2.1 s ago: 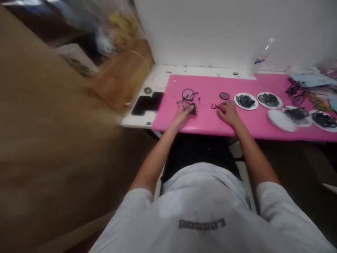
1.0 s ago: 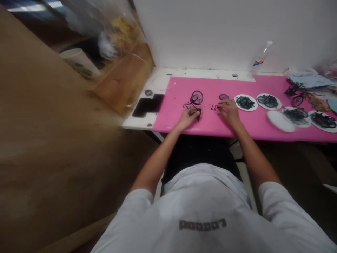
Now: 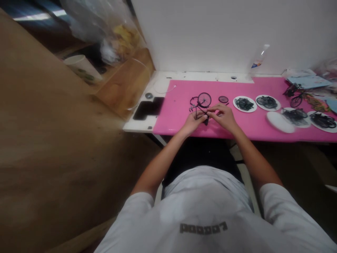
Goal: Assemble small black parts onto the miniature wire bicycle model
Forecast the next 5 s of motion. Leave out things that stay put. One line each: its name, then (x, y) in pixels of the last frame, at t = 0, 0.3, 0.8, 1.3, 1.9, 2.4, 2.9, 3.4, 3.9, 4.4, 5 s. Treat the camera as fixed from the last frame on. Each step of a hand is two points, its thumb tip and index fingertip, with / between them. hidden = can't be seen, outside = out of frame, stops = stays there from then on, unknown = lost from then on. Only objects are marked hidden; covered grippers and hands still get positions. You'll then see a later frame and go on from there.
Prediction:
miniature black wire bicycle model: (201, 108) (200, 109) (183, 102) stops
left hand: (209, 116)/(208, 113) (207, 114)/(207, 115) (189, 106)/(189, 107) (190, 109)/(189, 110) stops
right hand: (207, 112)/(206, 110) (207, 114)/(205, 112) (209, 116)/(208, 117) (209, 117)/(208, 118) (209, 117)/(208, 118) (209, 117)/(208, 117) (209, 117)/(208, 117) (209, 117)/(208, 117) (207, 114)/(205, 113) (202, 111)/(201, 111) (204, 111)/(203, 113)

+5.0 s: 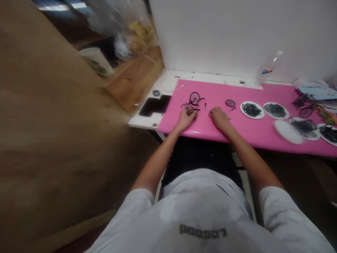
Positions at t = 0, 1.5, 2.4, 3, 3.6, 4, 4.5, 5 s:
miniature black wire bicycle model: (193, 104) (206, 112) stops
left hand: (198, 111)/(197, 112) (211, 118)/(210, 120) (212, 118)/(211, 120) (211, 119)/(209, 121) (212, 119)/(209, 122) (209, 118)/(208, 119) stops
right hand: (210, 114)/(209, 116) (212, 117)/(211, 117) (211, 117)/(211, 115) (212, 117)/(211, 116) (212, 119)/(211, 118) (228, 111)/(225, 107) (236, 113)/(232, 110) (232, 108)/(230, 108)

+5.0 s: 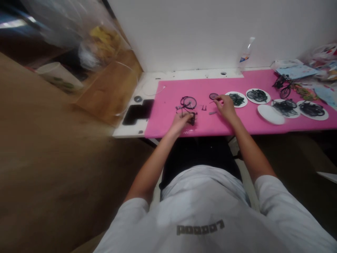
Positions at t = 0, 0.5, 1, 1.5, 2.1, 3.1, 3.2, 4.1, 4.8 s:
small black screwdriver: (215, 100) (203, 110) (202, 111) (202, 111) (199, 112) (198, 112) (198, 111) (197, 112) (203, 105)
left hand: (193, 114)/(194, 116) (194, 114)/(194, 116) (194, 115)/(194, 117) (193, 115)/(193, 116) (192, 114)/(193, 114) (193, 113)/(193, 111) stops
right hand: (215, 101)/(213, 100) (199, 109)/(198, 111) (196, 111)/(196, 112) (195, 113)/(196, 112) (194, 114)/(196, 114) (195, 111)/(200, 113) (195, 112)/(199, 112) (195, 113)/(198, 113) (193, 114)/(201, 112)

